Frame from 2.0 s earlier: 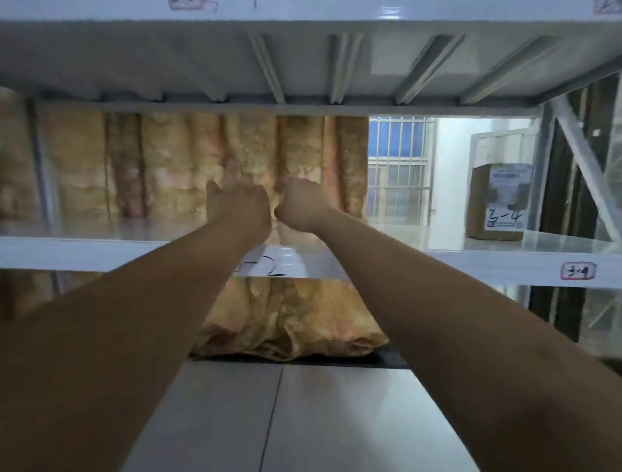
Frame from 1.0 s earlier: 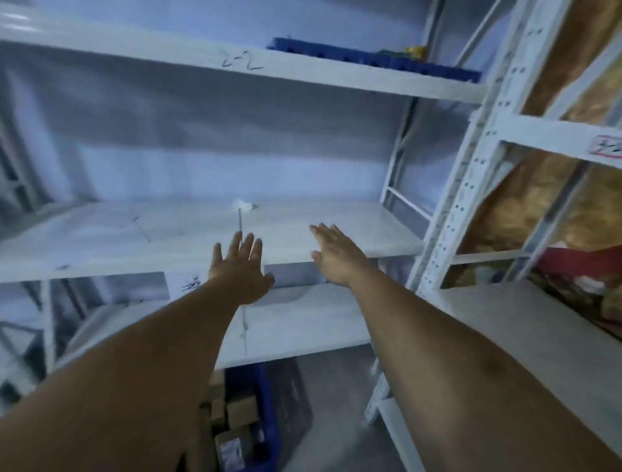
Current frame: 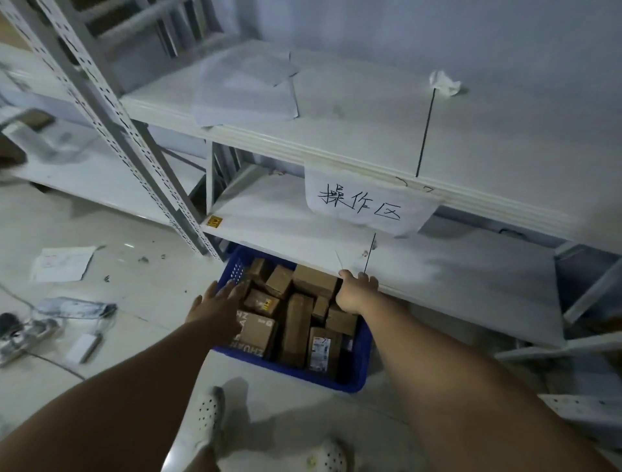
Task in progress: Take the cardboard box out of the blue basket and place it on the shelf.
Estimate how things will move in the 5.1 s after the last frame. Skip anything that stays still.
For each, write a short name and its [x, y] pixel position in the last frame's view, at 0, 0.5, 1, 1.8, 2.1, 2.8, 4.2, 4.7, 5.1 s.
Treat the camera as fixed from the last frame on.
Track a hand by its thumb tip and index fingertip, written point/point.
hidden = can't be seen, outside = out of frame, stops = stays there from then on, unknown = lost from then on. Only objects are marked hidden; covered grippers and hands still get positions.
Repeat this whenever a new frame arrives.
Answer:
brown and orange ZHUAN cardboard box: [253, 334] [253, 334] [253, 334] [258, 322] [267, 303] [296, 273] hidden hidden hidden
left hand: [242, 322]/[242, 278] [214, 288]/[222, 276] [227, 327]/[228, 326] [224, 308]/[231, 313] [234, 277]/[247, 289] [266, 245]/[272, 255] unknown
right hand: [349, 297]/[342, 269] [271, 319]/[279, 309] [271, 336]/[276, 336] [287, 328]/[282, 333] [298, 302]/[290, 310] [329, 274]/[324, 284] unknown

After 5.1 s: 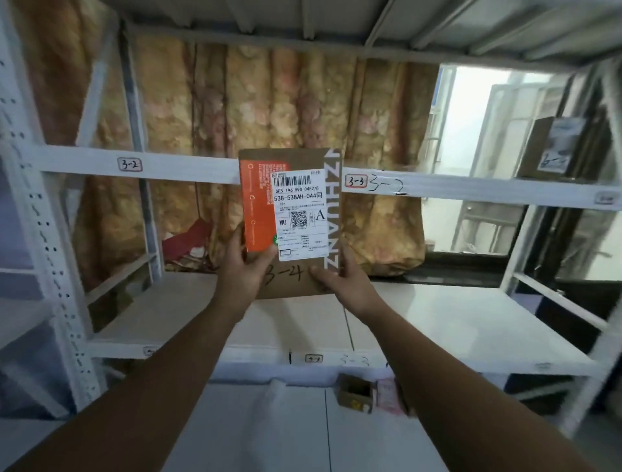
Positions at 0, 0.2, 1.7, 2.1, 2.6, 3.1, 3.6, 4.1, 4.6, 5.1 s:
brown and orange ZHUAN cardboard box: [291, 222] [293, 197] [474, 99] [463, 124] [476, 126] [505, 131] [518, 130] [510, 138] [510, 138] hidden
small cardboard box marked 3-4: [551, 148] [551, 148] [551, 148] [551, 148] [552, 149] [589, 150] [602, 152] outside hidden hidden
left hand: [276, 244]/[264, 220] [258, 211]/[251, 192] [474, 141]/[450, 97] [502, 144]/[464, 121] [502, 150]/[478, 122] [541, 156]/[526, 142] [564, 166]/[528, 138] [525, 151]/[527, 127] [376, 181]/[363, 142] outside
right hand: [308, 268]/[326, 235] [288, 254]/[312, 218] [501, 129]/[520, 117] [548, 132]/[532, 152] [568, 151]/[601, 144] [590, 153]/[585, 151] [596, 165]/[599, 157] [617, 120]/[619, 99] [399, 160]/[383, 139] [53, 318]/[23, 255]

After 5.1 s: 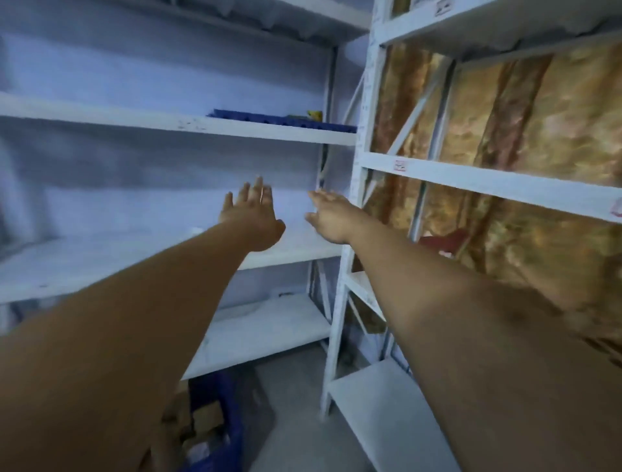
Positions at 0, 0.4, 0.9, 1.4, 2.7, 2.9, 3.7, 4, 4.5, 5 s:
small cardboard box marked 4-2: hidden [81, 463] [81, 463] [81, 463] [81, 463] [81, 463] [85, 460] [103, 439] [136, 370] [165, 292]
small cardboard box with yellow fragile sticker: hidden [116, 460] [116, 460] [116, 460] [116, 460] [112, 458] [132, 454] [140, 448] [139, 372] [162, 288]
left hand: [280, 218]/[265, 181] [120, 276]/[100, 247] [94, 327]/[108, 305] [84, 373]/[84, 359] outside [98, 464]/[77, 471] [86, 468]/outside [105, 457]/[88, 454] [117, 391]/[120, 376] [153, 305]/[157, 296]
right hand: [306, 211]/[312, 188] [170, 260]/[172, 240] [137, 308]/[141, 296] [142, 344]/[149, 335] [139, 458]/[133, 445] [129, 465]/[114, 452] outside/[146, 444] [136, 448]/[160, 438] [144, 396]/[155, 391] [165, 309]/[176, 299]

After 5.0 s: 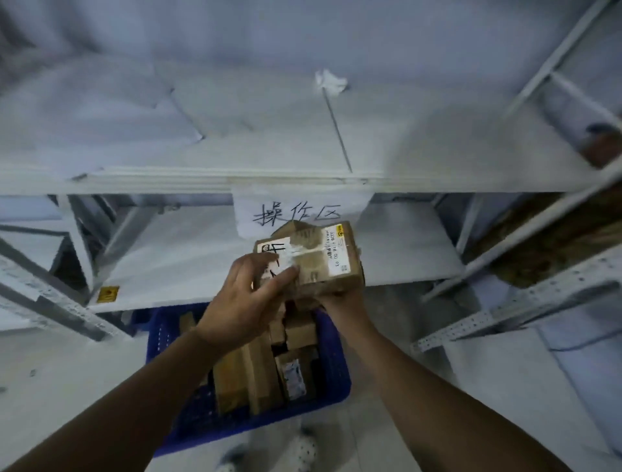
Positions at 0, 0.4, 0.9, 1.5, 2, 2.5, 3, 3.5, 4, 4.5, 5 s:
small cardboard box marked 4-2: [309, 259] [482, 303] [594, 290] outside hidden hidden hidden hidden hidden hidden hidden
small cardboard box with yellow fragile sticker: [292, 229] [457, 241] outside hidden hidden hidden hidden hidden hidden hidden hidden
left hand: [290, 291]/[293, 264] [422, 327]/[485, 260] outside/[513, 270] outside unknown
right hand: [299, 281]/[317, 259] [422, 323]/[444, 308] outside outside unknown

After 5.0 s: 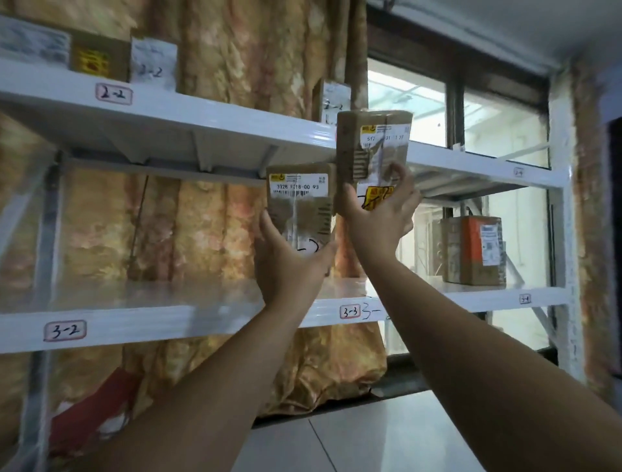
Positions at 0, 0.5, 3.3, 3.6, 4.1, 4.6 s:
small cardboard box marked 4-2: [300, 208] [351, 162] [347, 177] [344, 179] [330, 189] [317, 240]
small cardboard box with yellow fragile sticker: [374, 161] [416, 85] [361, 111] [360, 110] [369, 120] [369, 120]
left hand: [336, 237]/[263, 202] [371, 183]/[316, 150] [359, 201]/[316, 152] [347, 207]/[319, 153] [345, 209]/[297, 168] [318, 244]/[291, 226]
right hand: [348, 185]/[392, 165] [404, 100]/[435, 77] [370, 125]/[368, 123] [368, 126]/[365, 126] [386, 130]/[381, 123] [336, 236]/[332, 230]

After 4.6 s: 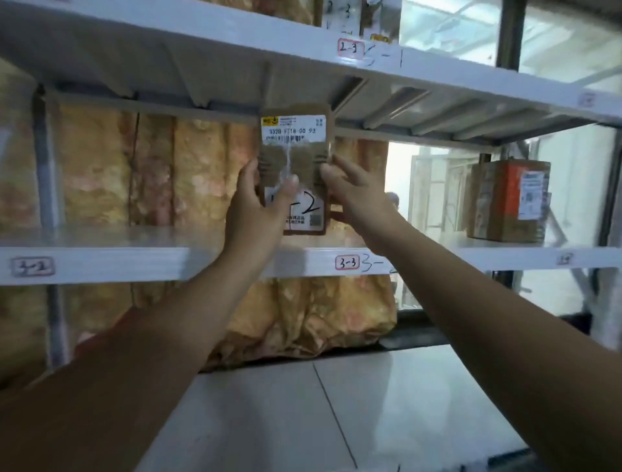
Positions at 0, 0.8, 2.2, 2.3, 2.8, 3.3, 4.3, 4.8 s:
small cardboard box marked 4-2: [294, 170] [311, 369] [68, 421] [66, 423] [66, 420] [65, 423] hidden hidden
left hand: [298, 176]/[268, 154] [282, 383]/[285, 361] [59, 400]/[63, 402] [56, 403]/[56, 405] [58, 398]/[45, 407] outside unknown
right hand: [322, 168]/[317, 159] [333, 369]/[325, 349] [84, 405]/[95, 401] [83, 403]/[88, 411] [95, 393]/[109, 399] [102, 459]/[100, 454] unknown

